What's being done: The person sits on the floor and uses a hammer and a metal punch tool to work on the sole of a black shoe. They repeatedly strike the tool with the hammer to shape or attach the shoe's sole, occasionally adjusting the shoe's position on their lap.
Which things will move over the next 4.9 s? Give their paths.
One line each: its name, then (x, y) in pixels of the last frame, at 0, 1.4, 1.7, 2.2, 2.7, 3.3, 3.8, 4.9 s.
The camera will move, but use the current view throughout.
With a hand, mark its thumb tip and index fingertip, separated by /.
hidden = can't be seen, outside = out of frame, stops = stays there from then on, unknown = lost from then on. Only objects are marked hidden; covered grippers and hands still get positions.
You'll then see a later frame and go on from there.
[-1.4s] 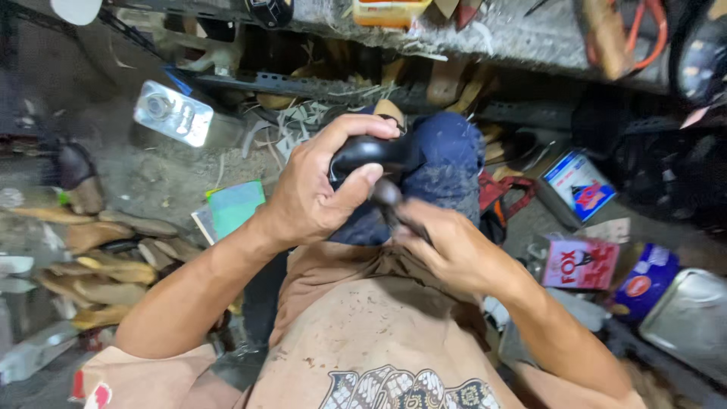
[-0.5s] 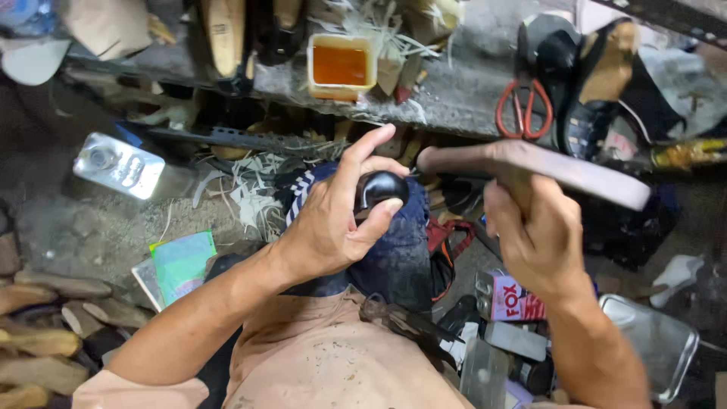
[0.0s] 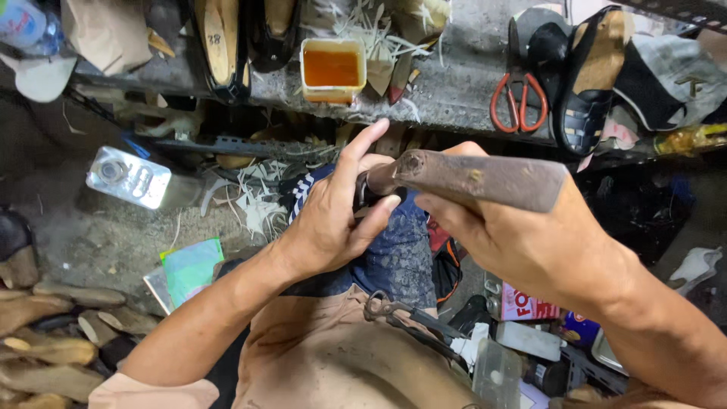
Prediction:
black shoe on wooden last: (369, 191) (349, 236) (342, 232) (341, 236) (338, 237) (331, 237) (351, 235) (381, 235)
wooden-handled hammer: (477, 185) (305, 226) (301, 239) (286, 240) (313, 242) (296, 252) (413, 205) (458, 205)
left hand: (393, 201)/(377, 124) (341, 228)/(314, 193) (331, 225)/(305, 191) (329, 227)/(301, 194) (333, 227)/(303, 192) (327, 226)/(298, 189) (379, 199)/(387, 177) (383, 166)/(410, 160)
right hand: (426, 202)/(421, 180) (375, 256)/(365, 246) (381, 264)/(382, 250) (368, 262)/(373, 246) (356, 258)/(365, 255) (361, 260)/(370, 268) (430, 223)/(424, 224) (418, 250)/(430, 244)

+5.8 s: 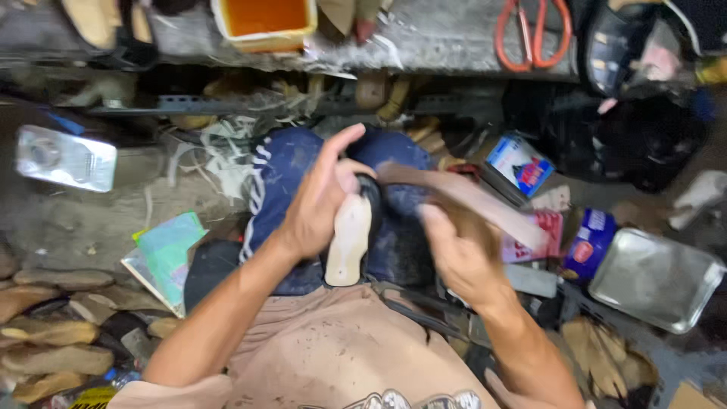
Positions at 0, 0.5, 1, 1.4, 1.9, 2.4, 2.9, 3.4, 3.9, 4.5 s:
black shoe on wooden last: (351, 231) (342, 284) (342, 285) (337, 281) (343, 304) (372, 216) (372, 215) (328, 214) (334, 211) (328, 210)
wooden-handled hammer: (460, 204) (505, 319) (502, 333) (480, 285) (514, 260) (525, 243) (573, 189) (502, 46) (516, 91) (516, 91)
left hand: (350, 174)/(359, 130) (344, 295)/(343, 219) (349, 295)/(336, 217) (351, 293)/(320, 206) (376, 332)/(354, 269) (358, 251)/(337, 213) (353, 246)/(342, 218) (322, 243)/(312, 207) (294, 196)/(343, 178) (285, 194)/(336, 178)
right hand: (422, 202)/(392, 176) (469, 323)/(465, 296) (436, 319)/(397, 272) (435, 271)/(424, 280) (482, 249)/(471, 258) (486, 234)/(481, 244) (489, 173)/(452, 163) (465, 42)/(493, 12) (395, 164)/(404, 139) (396, 158)/(404, 136)

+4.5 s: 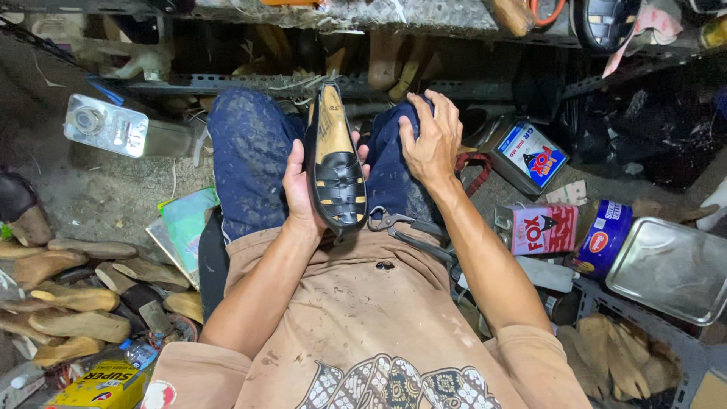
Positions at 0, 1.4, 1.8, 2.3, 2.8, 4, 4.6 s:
black shoe on wooden last: (336, 161) (375, 164) (379, 159) (415, 174) (366, 160) (352, 161) (367, 169)
black-handled metal pincers: (411, 232) (413, 186) (443, 168) (459, 204) (428, 210) (413, 239) (402, 211)
left hand: (297, 143)/(345, 132) (371, 145)/(390, 115) (372, 147)/(392, 122) (412, 182)/(419, 147) (375, 169)/(370, 125) (330, 150)/(340, 130) (370, 178)/(375, 132)
right hand: (403, 119)/(410, 97) (421, 200)/(414, 220) (448, 176)/(441, 204) (515, 212)/(480, 185) (432, 240)/(421, 217) (427, 263)/(404, 257) (416, 233)/(410, 242)

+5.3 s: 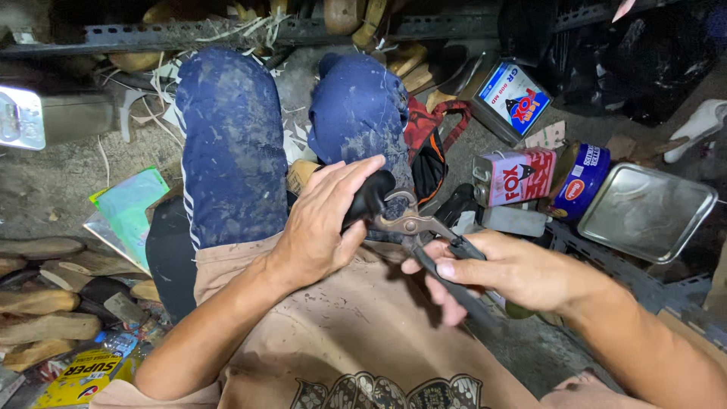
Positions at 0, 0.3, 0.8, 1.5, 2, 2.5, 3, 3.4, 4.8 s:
black shoe on wooden last: (366, 198) (343, 186) (344, 183) (375, 216) (347, 200) (358, 205) (371, 219) (345, 201) (345, 203)
black-handled metal pincers: (432, 239) (399, 222) (387, 233) (434, 260) (392, 242) (398, 248) (434, 264) (401, 247) (376, 250)
left hand: (357, 215)/(377, 160) (342, 206)/(353, 150) (350, 201)/(351, 144) (372, 236)/(382, 193) (348, 214)/(355, 168) (345, 218)/(369, 184) (367, 231)/(367, 186) (345, 215)/(330, 151) (344, 219)/(357, 179)
right hand: (434, 267)/(420, 295) (410, 246)/(405, 221) (398, 271)/(367, 270) (443, 285)/(432, 314) (397, 268)/(386, 247) (404, 284)/(377, 266) (438, 293)/(438, 316) (409, 276)/(398, 275) (394, 283)/(386, 243)

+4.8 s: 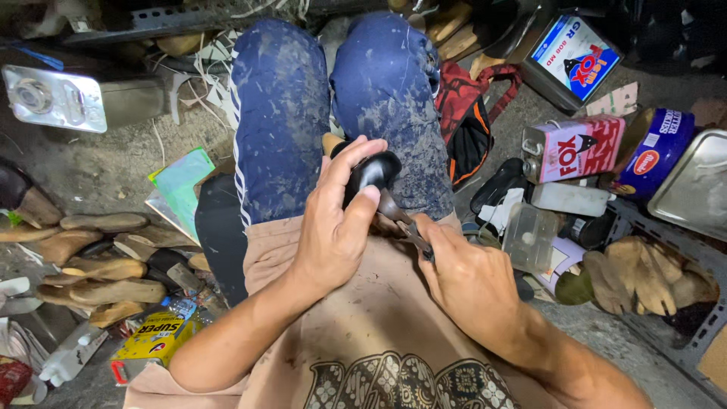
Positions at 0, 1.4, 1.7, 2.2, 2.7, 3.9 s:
black shoe on wooden last: (370, 174) (357, 148) (357, 163) (350, 164) (372, 190) (320, 191)
black-handled metal pincers: (407, 225) (393, 198) (401, 226) (398, 229) (417, 238) (394, 228)
left hand: (369, 190)/(383, 148) (344, 147)/(355, 104) (345, 169)/(348, 132) (354, 186)/(359, 123) (368, 205)/(386, 155) (326, 228)/(342, 144)
right hand: (425, 259)/(416, 218) (416, 227)/(403, 187) (413, 247)/(409, 236) (405, 256)/(391, 227) (426, 277)/(384, 257) (402, 254)/(399, 219)

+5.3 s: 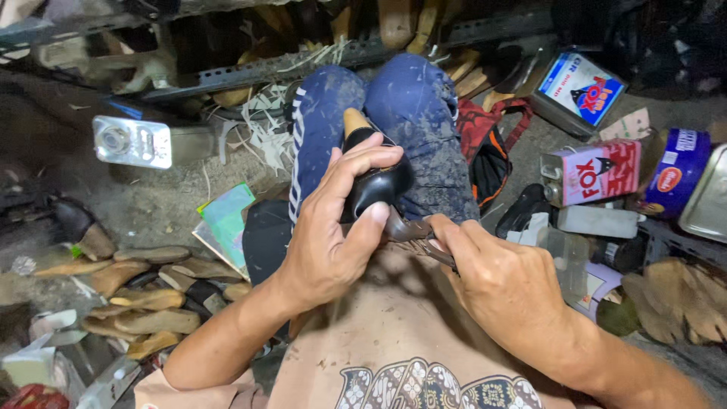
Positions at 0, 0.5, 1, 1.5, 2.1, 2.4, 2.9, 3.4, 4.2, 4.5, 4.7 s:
black shoe on wooden last: (377, 180) (332, 147) (331, 154) (333, 154) (335, 149) (354, 165) (344, 167) (347, 170) (338, 149) (339, 137) (348, 127)
black-handled metal pincers: (423, 241) (397, 218) (396, 190) (395, 232) (404, 186) (417, 220) (405, 194) (390, 210) (441, 247) stops
left hand: (382, 207)/(396, 160) (315, 151)/(334, 106) (314, 163)/(344, 117) (320, 160)/(349, 116) (323, 157)/(355, 118) (356, 182)/(380, 143) (342, 171)/(359, 132) (343, 177)/(365, 140) (358, 157)/(333, 76) (356, 145)/(332, 65) (370, 135)/(343, 53)
right hand: (432, 260)/(433, 224) (406, 237)/(395, 212) (415, 208)/(390, 172) (403, 250)/(394, 217) (437, 199)/(422, 174) (443, 222)/(436, 206) (415, 216)/(407, 185) (409, 214)/(404, 198) outside outside outside

